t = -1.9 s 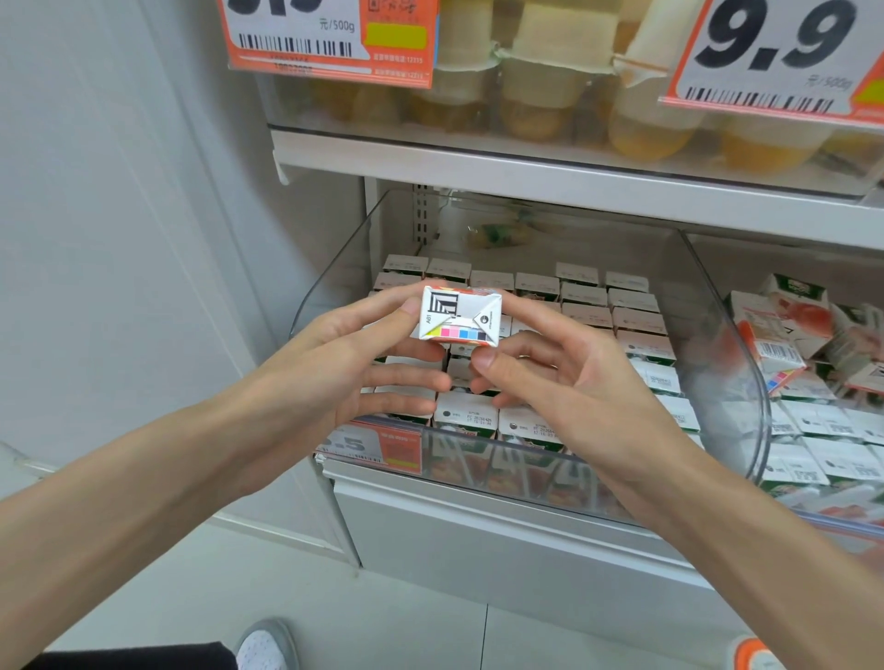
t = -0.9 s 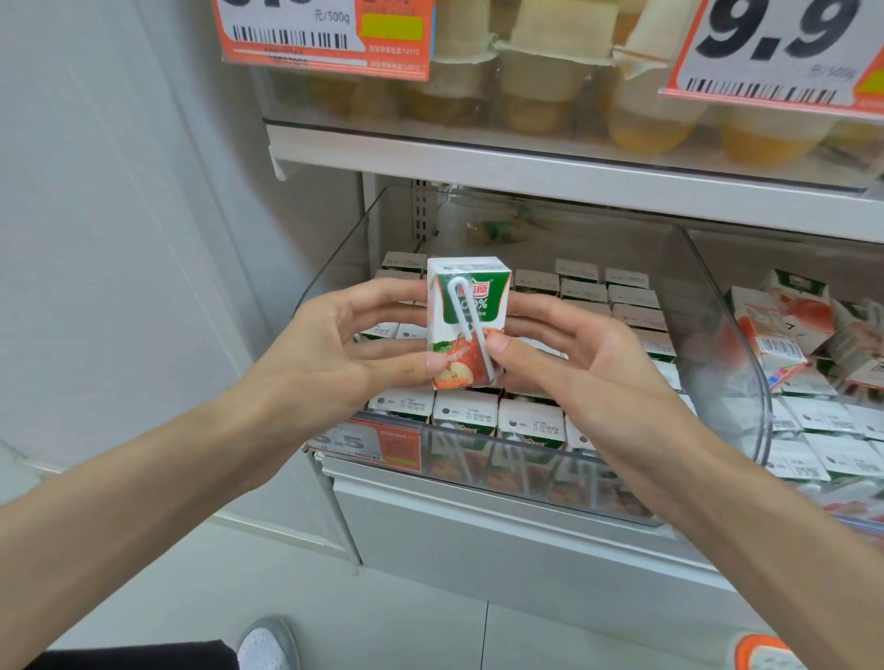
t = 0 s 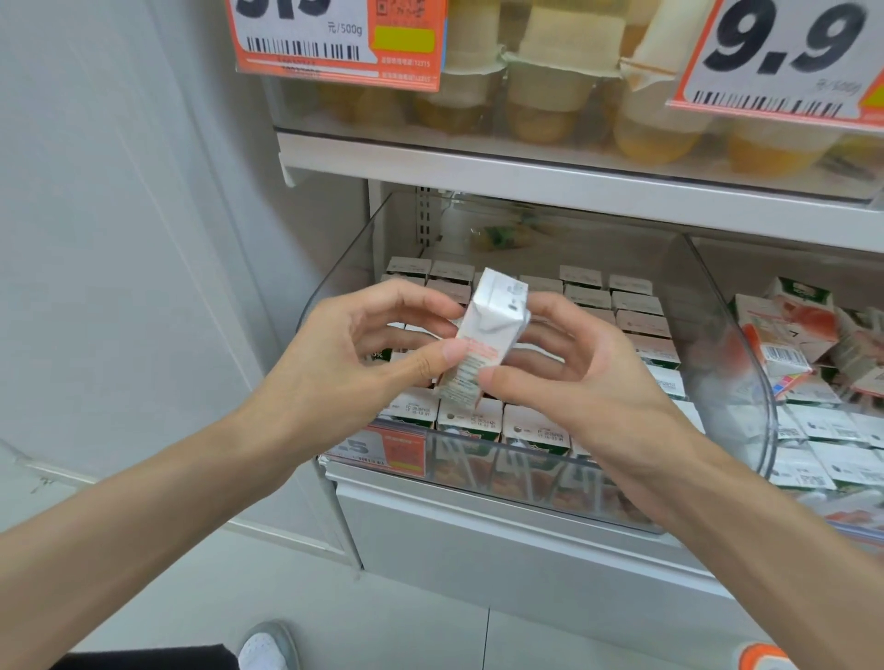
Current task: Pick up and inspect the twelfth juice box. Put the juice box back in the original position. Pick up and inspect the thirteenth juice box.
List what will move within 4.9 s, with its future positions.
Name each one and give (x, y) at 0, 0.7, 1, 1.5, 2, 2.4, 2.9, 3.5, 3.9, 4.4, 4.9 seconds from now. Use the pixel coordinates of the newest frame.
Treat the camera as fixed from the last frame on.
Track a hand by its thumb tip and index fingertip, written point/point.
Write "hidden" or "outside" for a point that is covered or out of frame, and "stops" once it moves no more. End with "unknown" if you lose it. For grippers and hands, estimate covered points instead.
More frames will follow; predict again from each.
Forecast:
small apple juice box with straw: (483, 336) (469, 326) (451, 330) (437, 327) (387, 310) (364, 349) (366, 359) (366, 359) (366, 359) hidden hidden
small apple juice box with straw: (380, 329) (380, 329) (380, 329) (380, 329) (380, 329) (380, 329) (380, 329) (380, 329) (380, 312) (451, 342) (493, 335)
left hand: (460, 351)/(459, 324) (471, 372)/(471, 323) (441, 351)/(454, 291) (426, 360)/(441, 295) (375, 348)/(364, 251) (319, 338)/(323, 271) (310, 330)/(327, 279) (316, 326)/(333, 277) (321, 331)/(339, 283) (430, 353)/(453, 320) (458, 349)/(496, 319)
right hand: (481, 382)/(486, 318) (456, 370)/(486, 311) (475, 371)/(473, 298) (472, 368)/(462, 285) (408, 331)/(400, 276) (361, 363)/(361, 331) (370, 340)/(380, 321) (378, 344)/(392, 321) (381, 319)/(386, 303) (495, 350)/(494, 296) (537, 353)/(525, 353)

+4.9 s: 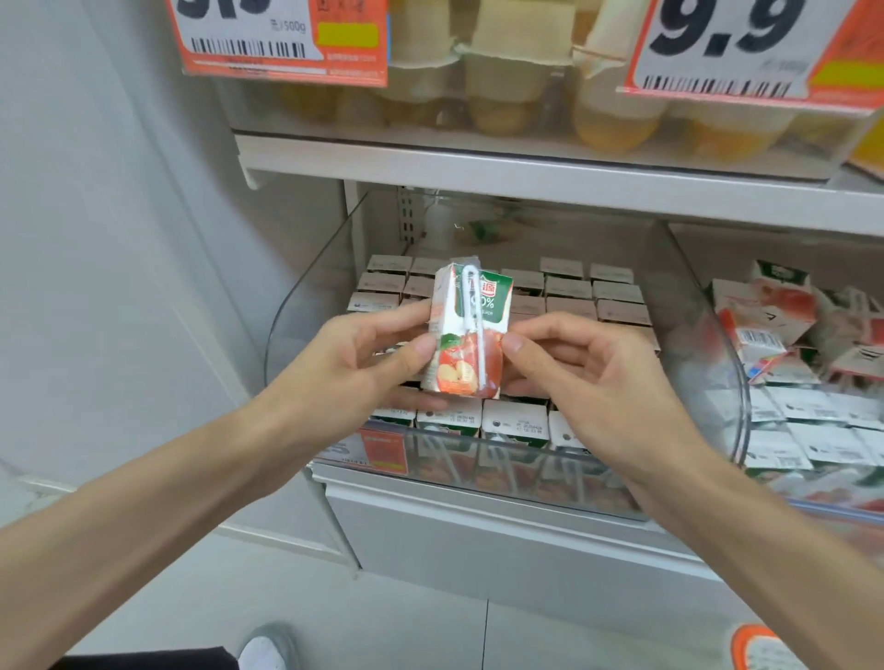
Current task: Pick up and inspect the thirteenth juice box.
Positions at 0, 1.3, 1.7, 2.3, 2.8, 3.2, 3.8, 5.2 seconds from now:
small apple juice box with straw: (470, 330) (451, 326) (443, 335) (463, 331) (454, 318) (447, 323) (451, 335) (450, 316)
left hand: (432, 345)/(470, 313) (427, 337)/(461, 323) (422, 339)/(435, 325) (424, 343)/(430, 329) (417, 316)/(448, 322) (423, 304)/(466, 331) (446, 386)/(417, 318) (432, 335)/(431, 287)
right hand: (513, 346)/(501, 347) (473, 345)/(468, 333) (470, 358)/(473, 329) (489, 344)/(478, 318) (491, 328)/(479, 331) (482, 321)/(469, 302) (479, 328)/(463, 306) (482, 324)/(468, 310)

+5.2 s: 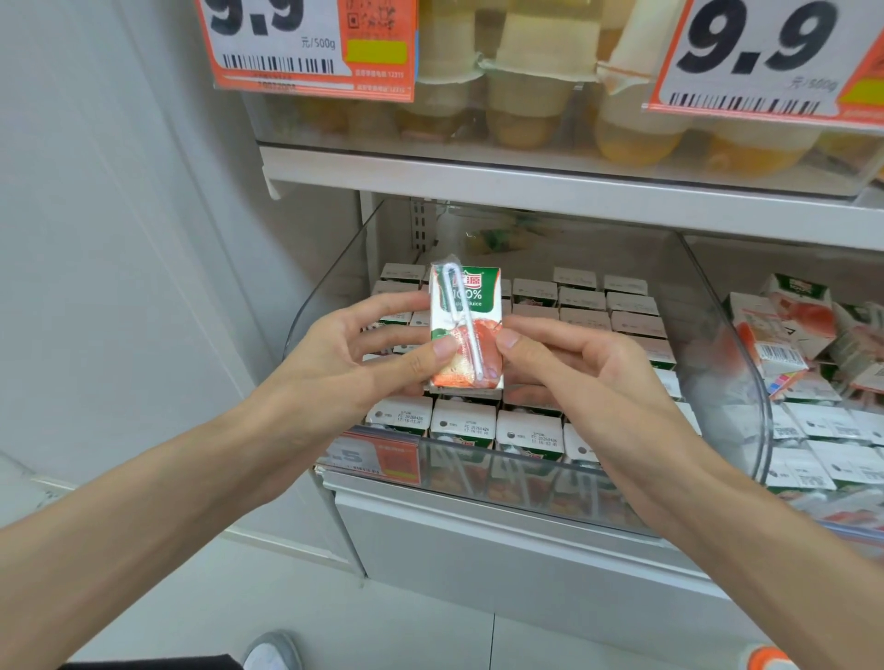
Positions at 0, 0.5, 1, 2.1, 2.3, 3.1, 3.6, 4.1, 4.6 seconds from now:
small apple juice box with straw: (466, 326) (463, 334) (460, 330) (433, 372) (451, 360) (472, 335) (468, 325) (460, 341) (466, 332)
left hand: (449, 346)/(448, 297) (424, 320)/(456, 282) (427, 323)/(459, 287) (438, 308)/(472, 347) (426, 331)/(458, 340) (453, 380)/(455, 311) (438, 356)/(445, 295) (455, 372)/(482, 314) (459, 368)/(455, 295)
right hand: (500, 335)/(484, 321) (515, 350)/(487, 287) (500, 349)/(483, 304) (473, 344)/(452, 312) (491, 327)/(469, 310) (487, 374)/(484, 330) (511, 348)/(500, 324) (489, 358)/(488, 328) (474, 351)/(461, 312)

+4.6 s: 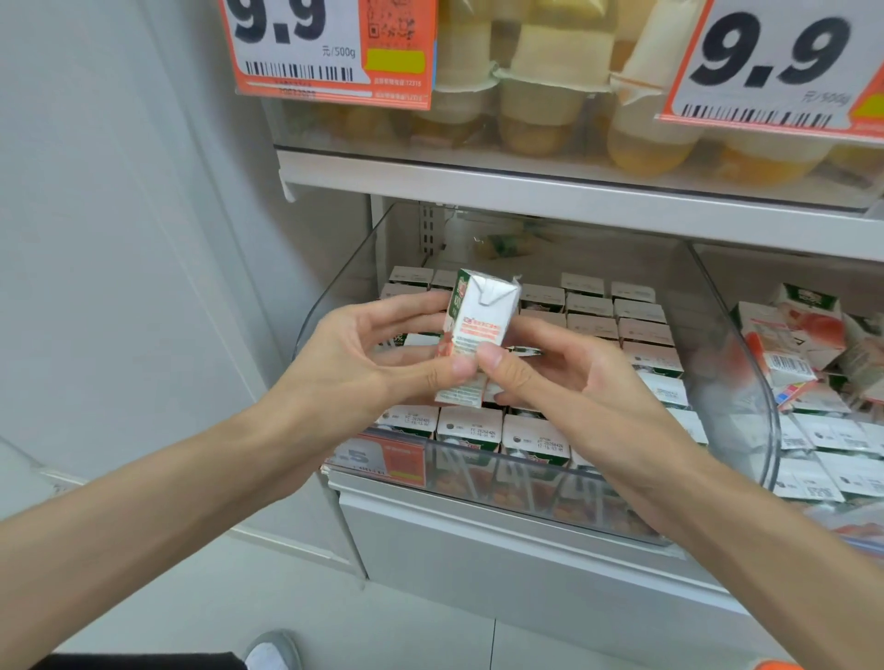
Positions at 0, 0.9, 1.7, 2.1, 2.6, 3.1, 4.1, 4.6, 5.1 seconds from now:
small apple juice box with straw: (475, 336) (475, 333) (460, 335) (460, 335) (470, 337) (487, 344) (485, 346) (464, 353) (470, 325)
left hand: (468, 371)/(464, 299) (445, 349)/(452, 299) (457, 393)/(458, 310) (464, 389)/(442, 320) (455, 381)/(451, 314) (472, 444)/(482, 282) (472, 425)/(480, 287) (448, 374)/(462, 319) (462, 387)/(452, 293)
right hand: (483, 355)/(470, 316) (507, 346)/(504, 334) (474, 397)/(476, 315) (484, 371)/(463, 309) (488, 375)/(484, 313) (520, 309)/(525, 266) (496, 329)/(474, 353) (506, 306)/(469, 316) (509, 314)/(492, 325)

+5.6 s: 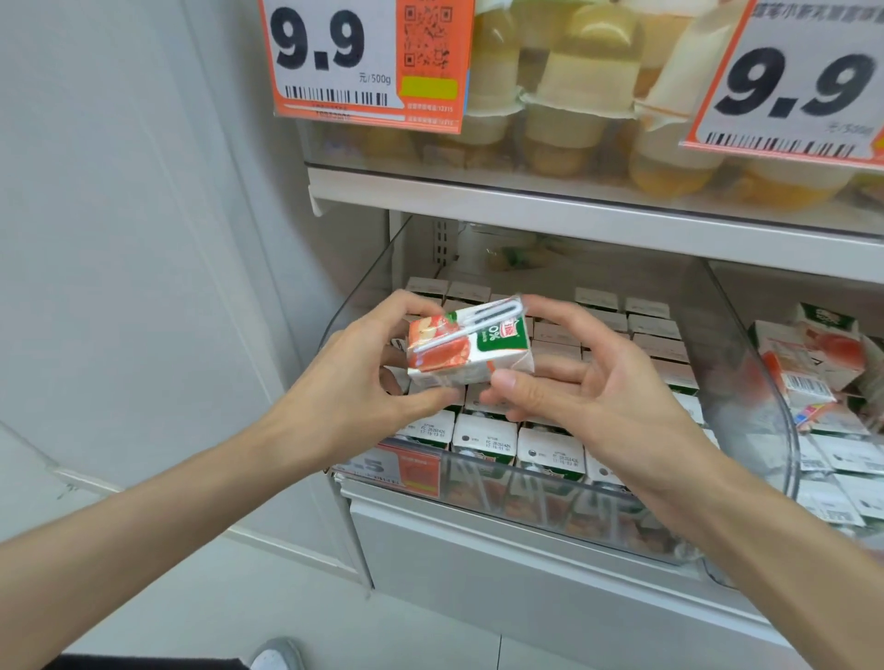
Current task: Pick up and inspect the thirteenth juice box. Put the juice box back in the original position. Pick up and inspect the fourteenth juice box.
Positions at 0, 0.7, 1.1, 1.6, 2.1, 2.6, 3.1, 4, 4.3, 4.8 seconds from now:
small apple juice box with straw: (470, 344) (381, 319) (377, 343) (387, 348) (387, 348) (387, 348) (387, 348) (387, 348) (387, 348) hidden
small apple juice box with straw: (441, 358) (441, 358) (441, 358) (441, 358) (442, 339) (503, 357) (543, 360) (468, 363) (484, 361) (480, 355)
left hand: (458, 396)/(450, 330) (362, 375)/(347, 333) (366, 379)/(349, 330) (369, 381)/(354, 339) (369, 362)/(366, 326) (476, 360)/(501, 335) (497, 363)/(524, 341) (458, 368)/(494, 359) (479, 367)/(514, 359) (458, 347)/(500, 347)
right hand: (501, 375)/(513, 299) (403, 317)/(403, 280) (384, 356)/(383, 330) (443, 372)/(454, 350) (449, 339)/(453, 313) (537, 337)/(532, 310) (574, 358)/(569, 357) (499, 394)/(493, 363) (472, 415)/(501, 353) (484, 414)/(519, 349)

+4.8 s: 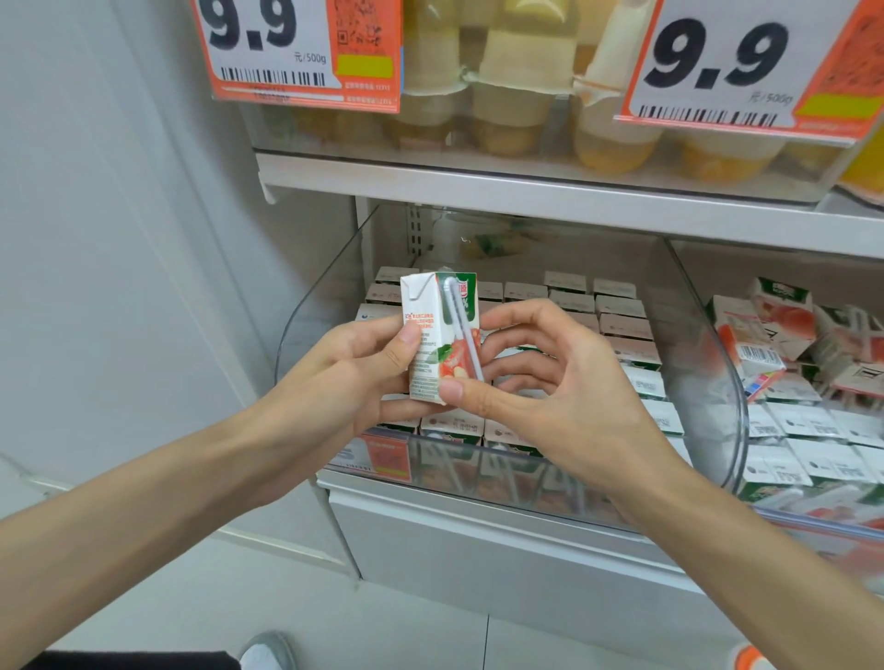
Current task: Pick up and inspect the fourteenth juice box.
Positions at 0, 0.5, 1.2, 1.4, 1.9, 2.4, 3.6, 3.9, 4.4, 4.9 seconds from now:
small apple juice box with straw: (441, 337) (444, 339) (430, 336) (433, 339) (450, 329) (449, 325) (445, 330) (455, 336) (452, 334) (470, 316)
left hand: (420, 331)/(463, 329) (427, 333)/(466, 319) (436, 351)/(453, 328) (438, 351)/(452, 329) (424, 331)/(451, 318) (425, 325)/(451, 315) (434, 309)/(470, 343) (447, 333)/(450, 314) (439, 344)/(435, 310) (439, 335)/(453, 310)
right hand: (444, 394)/(479, 330) (443, 388)/(477, 331) (468, 358)/(431, 336) (458, 362)/(459, 331) (485, 344)/(484, 331) (489, 346)/(466, 327) (480, 335)/(470, 297) (473, 341)/(470, 305) (463, 368)/(467, 321) (511, 323)/(486, 283)

